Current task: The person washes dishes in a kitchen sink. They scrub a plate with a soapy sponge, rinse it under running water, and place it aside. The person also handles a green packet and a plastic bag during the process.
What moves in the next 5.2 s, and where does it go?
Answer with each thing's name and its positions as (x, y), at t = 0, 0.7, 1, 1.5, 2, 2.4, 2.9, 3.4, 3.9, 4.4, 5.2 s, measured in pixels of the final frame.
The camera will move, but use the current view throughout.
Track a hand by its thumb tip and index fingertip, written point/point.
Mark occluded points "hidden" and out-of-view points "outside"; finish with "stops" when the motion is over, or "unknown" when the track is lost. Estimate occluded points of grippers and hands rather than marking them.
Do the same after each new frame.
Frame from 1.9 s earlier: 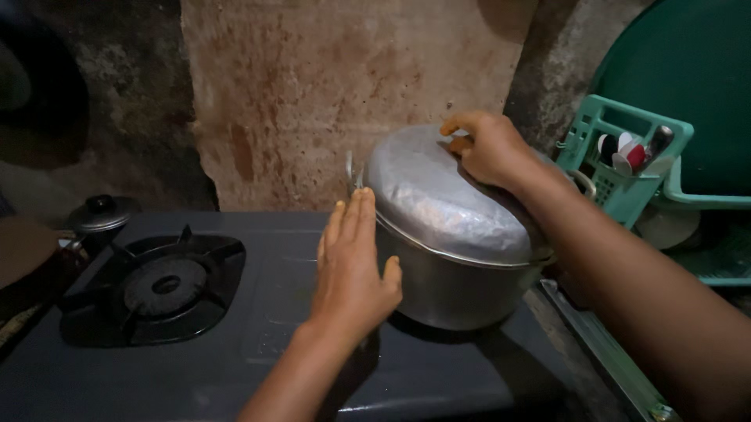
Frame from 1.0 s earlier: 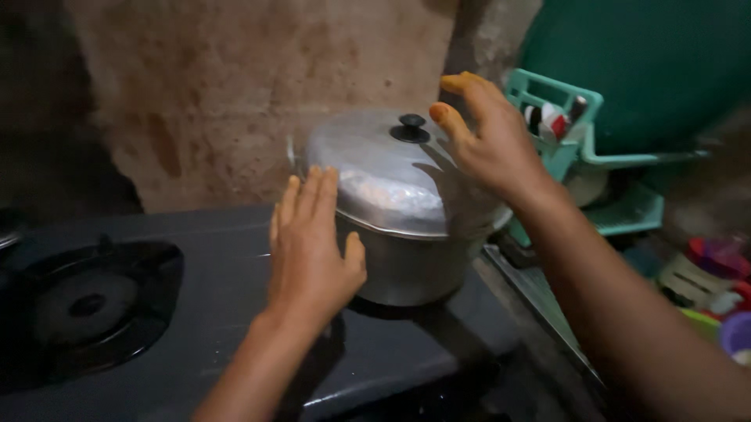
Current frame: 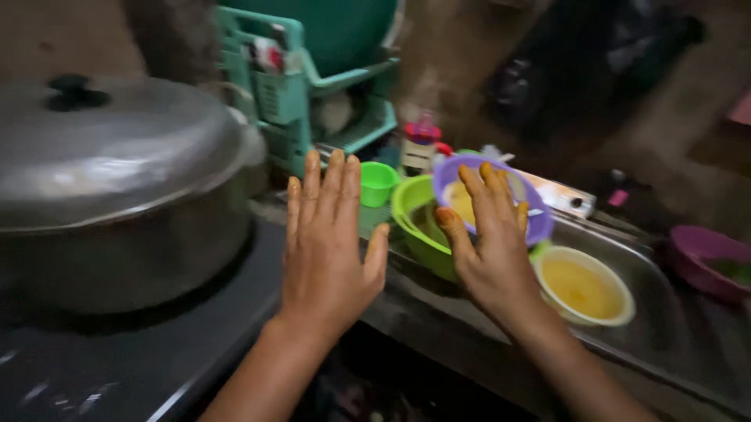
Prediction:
clear plastic wrapper with red label: hidden hidden hidden hidden (556, 310) (522, 297) (517, 309) (666, 92) outside hidden hidden
left hand: (383, 228)/(348, 158) (665, 417)/(640, 321) outside/(676, 342) (664, 347)/(652, 278) (559, 276)/(551, 263) (535, 289)/(514, 260) (518, 301)/(501, 282) (594, 194)/(579, 162) (666, 42)/outside (635, 71)/(621, 35) (617, 277)/(608, 254)
right hand: (444, 214)/(466, 170) (709, 417)/(746, 369) outside (691, 347)/(714, 315) (579, 318)/(581, 307) (526, 331)/(518, 322) (532, 301)/(526, 310) (698, 94)/(709, 85) (727, 1)/outside (673, 25)/(667, 19) (655, 297)/(661, 292)

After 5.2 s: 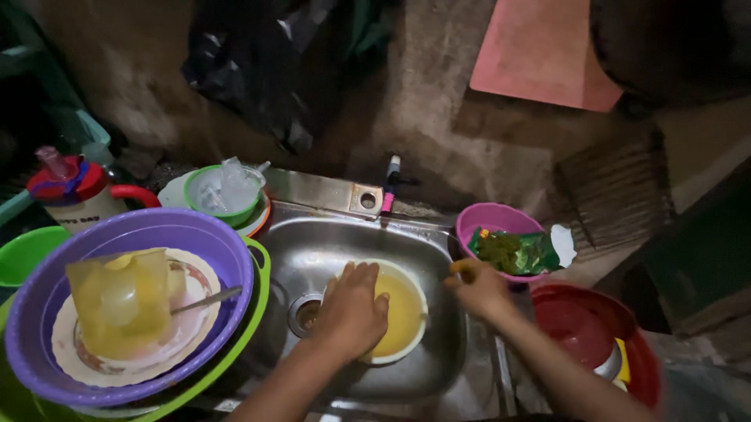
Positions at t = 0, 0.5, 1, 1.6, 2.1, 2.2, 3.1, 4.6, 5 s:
pink plastic bowl: (501, 240) (500, 244) (453, 295) (410, 334) (413, 343) (413, 342) (433, 322) stops
green Sunlight dish soap pouch: (528, 251) (527, 255) (484, 302) (440, 338) (433, 346) (432, 347) (447, 351) (415, 331) (397, 340)
green scouring pad: (500, 250) (500, 254) (454, 301) (412, 339) (410, 345) (409, 344) (468, 296) hidden hidden
left hand: (383, 297)/(373, 266) (392, 309)/(379, 280) (392, 330)/(383, 312) (387, 388)/(381, 373) (390, 393)/(386, 369) (391, 395)/(391, 363) (392, 376)/(384, 352) (378, 328)/(372, 316) (363, 338)/(349, 343)
right hand: (448, 278)/(455, 266) (493, 294)/(497, 274) (468, 360)/(454, 343) (408, 405)/(416, 393) (455, 369)/(440, 329) (446, 350)/(439, 318) (450, 306)/(452, 309) (448, 299)/(437, 306) (420, 316)/(414, 321)

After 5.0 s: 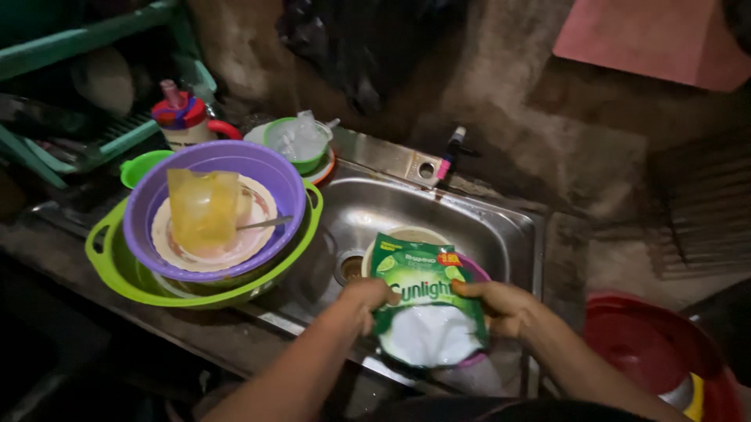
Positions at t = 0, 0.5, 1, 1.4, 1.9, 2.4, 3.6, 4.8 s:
green Sunlight dish soap pouch: (425, 301) (413, 313) (422, 316) (416, 313) (417, 307) (407, 305) (415, 310) (384, 290)
green scouring pad: hidden hidden hidden hidden hidden (463, 312) hidden (435, 319)
left hand: (396, 297)/(383, 298) (384, 300)/(389, 297) (393, 305)/(399, 298) (387, 294)/(388, 288) (405, 306)/(411, 314) (388, 303)/(395, 296) (402, 301)/(404, 293) (368, 293)/(370, 282)
right hand: (456, 287)/(449, 292) (431, 298)/(421, 306) (433, 300)/(422, 306) (430, 290)/(417, 299) (449, 277)/(424, 282) (416, 323)/(402, 322) (421, 289)/(411, 292) (430, 333)/(424, 301)

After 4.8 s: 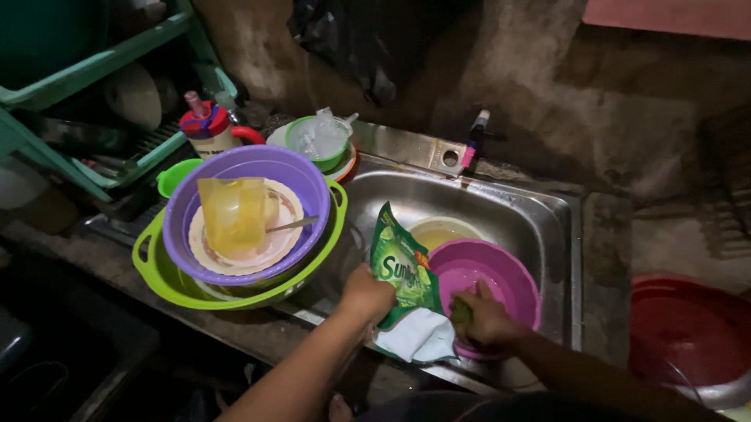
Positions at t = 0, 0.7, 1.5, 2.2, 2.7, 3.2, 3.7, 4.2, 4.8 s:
green Sunlight dish soap pouch: (407, 287) (407, 286) (410, 286) (412, 288) (413, 280) (391, 245) (245, 224) (52, 259) outside
green scouring pad: (462, 314) (465, 311) (474, 329) (472, 317) stops
left hand: (390, 291)/(392, 278) (388, 293)/(397, 275) (392, 299)/(394, 277) (396, 302)/(398, 278) (401, 295)/(398, 271) (373, 270)/(378, 244) (220, 241)/(219, 229) (14, 274)/(17, 263) outside
right hand: (460, 327)/(453, 294) (462, 302)/(459, 312) (461, 306)/(455, 297) (465, 282)/(467, 276) (472, 263)/(471, 259) (488, 231)/(480, 220) (369, 133)/(358, 138) (74, 80)/(66, 83) outside

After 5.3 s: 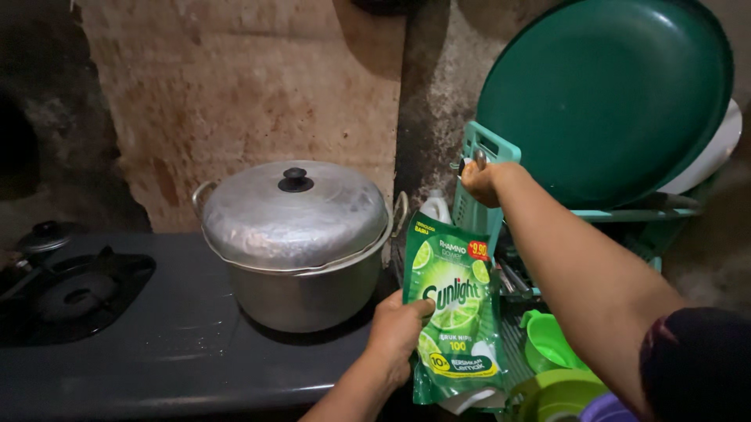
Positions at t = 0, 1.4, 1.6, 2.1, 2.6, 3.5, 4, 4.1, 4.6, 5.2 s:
green Sunlight dish soap pouch: (453, 311) outside outside outside outside outside outside outside outside outside
small kitchen knife: (472, 166) outside outside outside outside outside outside outside outside outside
left hand: (433, 302)/(441, 294) outside outside outside outside outside outside outside outside outside
right hand: (478, 152)/(475, 155) outside outside outside outside outside outside outside outside outside

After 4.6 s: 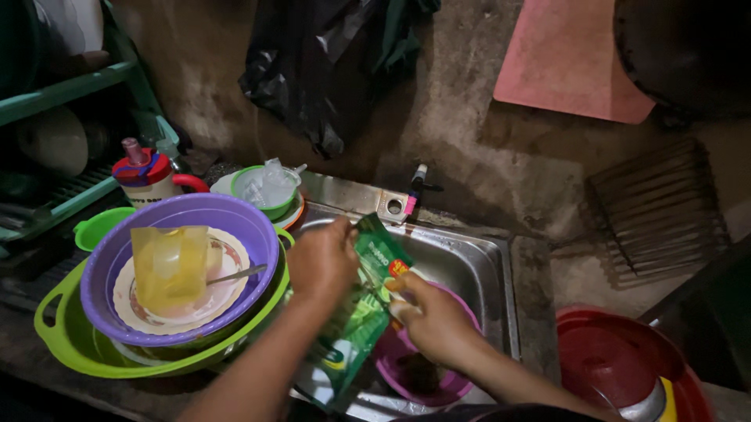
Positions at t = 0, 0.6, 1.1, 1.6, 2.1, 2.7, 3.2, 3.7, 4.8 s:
green Sunlight dish soap pouch: (352, 314) (348, 298) (349, 309) (366, 298) (348, 263) (390, 326) (379, 327) (393, 319) (417, 309)
small kitchen knife: (383, 300) (407, 305) (409, 308) (420, 303) (482, 331) (501, 331) (502, 362) stops
left hand: (354, 234)/(350, 233) (351, 230)/(352, 223) (353, 242)/(354, 229) (380, 246)/(384, 237) (350, 179)/(350, 173) (386, 245)/(378, 239) (395, 262)/(388, 248) (396, 264)/(395, 258) (412, 263)/(405, 254)
right hand: (395, 307)/(387, 290) (411, 323)/(405, 308) (414, 324)/(408, 314) (420, 319)/(416, 310) (485, 345)/(487, 328) (485, 350)/(496, 338) (450, 297)/(452, 284) (418, 283)/(415, 255) (443, 257)/(439, 242)

